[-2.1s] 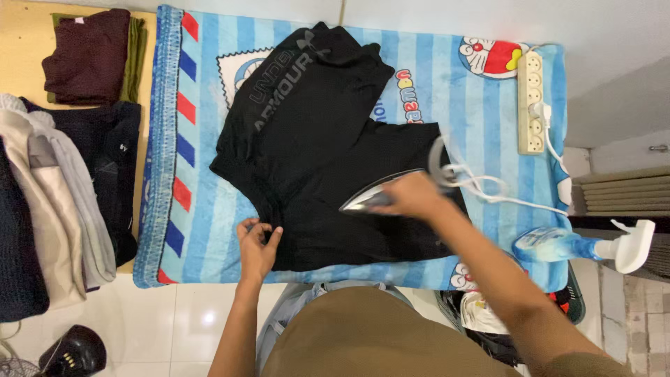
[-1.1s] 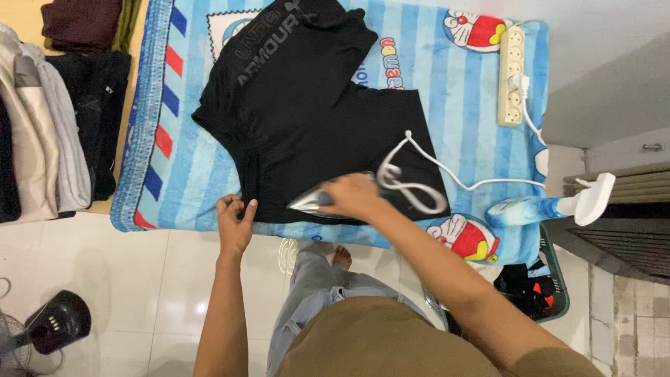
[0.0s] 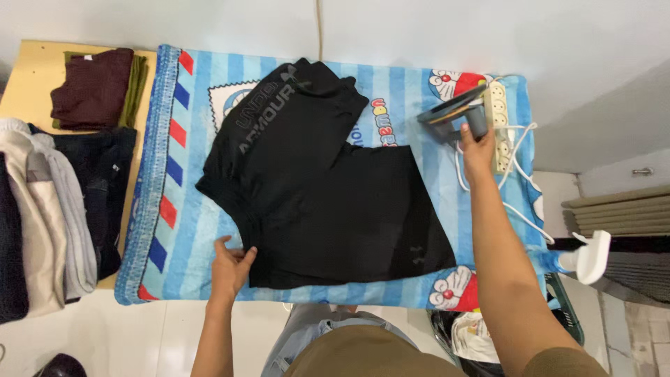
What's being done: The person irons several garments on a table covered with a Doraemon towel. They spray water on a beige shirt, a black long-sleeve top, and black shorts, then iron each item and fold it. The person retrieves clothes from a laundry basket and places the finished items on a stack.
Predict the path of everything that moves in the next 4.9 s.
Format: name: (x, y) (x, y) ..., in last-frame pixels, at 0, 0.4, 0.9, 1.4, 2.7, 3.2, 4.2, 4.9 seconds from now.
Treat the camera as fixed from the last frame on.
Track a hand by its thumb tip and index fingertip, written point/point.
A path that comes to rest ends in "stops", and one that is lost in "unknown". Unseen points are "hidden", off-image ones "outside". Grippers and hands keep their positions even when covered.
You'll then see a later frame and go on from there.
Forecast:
black Under Armour shorts: (314, 188) (317, 192) (311, 226) (319, 227) (339, 210) (326, 220) (324, 226) (321, 218)
gray electric iron: (457, 115) (460, 120) (460, 120) (460, 120) (459, 106) (385, 152) (326, 156) (333, 158)
left hand: (254, 250)/(228, 239) (265, 220)/(221, 207) (244, 279)/(210, 255) (270, 186)/(256, 170) (296, 170)/(285, 152) (263, 186)/(252, 188) (228, 200)/(221, 202) (221, 200)/(214, 201)
right hand: (462, 125)/(473, 121) (407, 163)/(427, 162) (421, 261)/(435, 260) (381, 180)/(384, 168) (468, 116)/(482, 109) (377, 137)/(395, 136) (314, 155)/(326, 144) (327, 154)/(341, 146)

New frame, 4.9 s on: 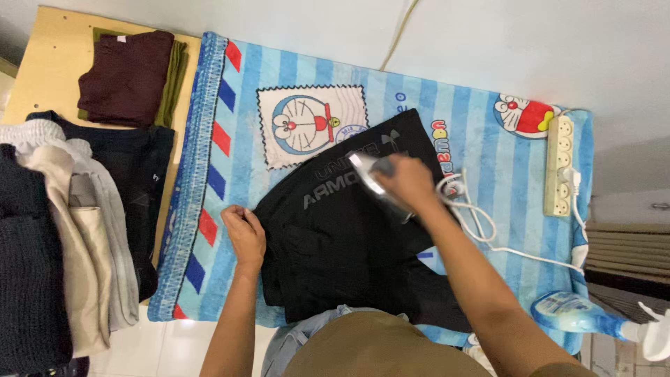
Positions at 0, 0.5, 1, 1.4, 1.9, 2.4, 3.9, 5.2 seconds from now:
black Under Armour shorts: (351, 236) (346, 234) (347, 225) (356, 232) (350, 216) (346, 204) (361, 182) (356, 184)
gray electric iron: (383, 184) (395, 217) (366, 268) (502, 226) (526, 166) (540, 161) (540, 161) (406, 214)
left hand: (248, 209)/(241, 210) (247, 214)/(239, 212) (249, 216)/(240, 211) (255, 250)/(237, 246) (281, 287)/(276, 286) (304, 279)/(288, 263) (306, 216)/(302, 199) (276, 234)/(275, 211)
right hand: (370, 173)/(385, 165) (381, 207)/(397, 200) (349, 284)/(349, 265) (480, 200)/(490, 191) (517, 168)/(538, 163) (462, 277)/(463, 271) (472, 188)/(486, 184) (395, 205)/(415, 201)

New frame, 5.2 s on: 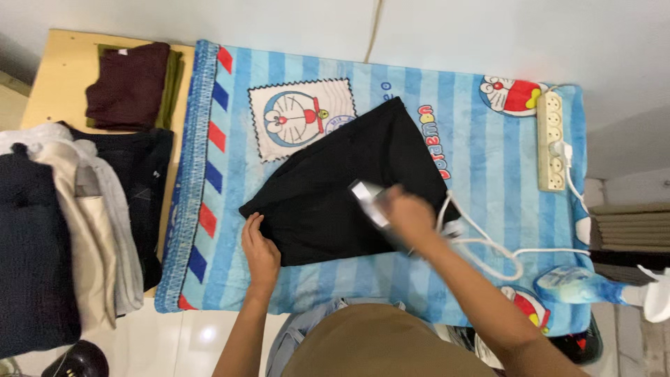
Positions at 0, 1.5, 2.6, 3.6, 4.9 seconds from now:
black Under Armour shorts: (340, 188) (352, 205) (350, 179) (358, 183) (392, 146)
gray electric iron: (384, 215) (502, 149) (445, 153) (357, 225) (395, 171)
left hand: (263, 239)/(261, 216) (384, 274)/(398, 263) (285, 222)/(276, 208) (293, 229)/(281, 216) (309, 163)/(310, 156)
right hand: (378, 207)/(398, 202) (501, 168)/(516, 168) (447, 169)/(463, 163) (331, 232)/(345, 214) (387, 167)/(407, 160)

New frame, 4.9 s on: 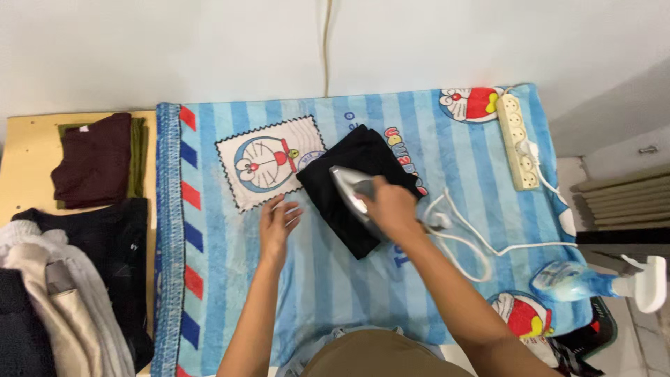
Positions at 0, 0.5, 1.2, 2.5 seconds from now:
black Under Armour shorts: (356, 188) (356, 188) (363, 197) (332, 280)
gray electric iron: (364, 201) (337, 211) (411, 229) (481, 152)
left hand: (281, 204)/(283, 195) (254, 222)/(256, 215) (334, 218)/(329, 217) (307, 284)/(312, 278)
right hand: (357, 197)/(376, 186) (323, 207)/(337, 195) (403, 216)/(412, 210) (370, 253)/(367, 243)

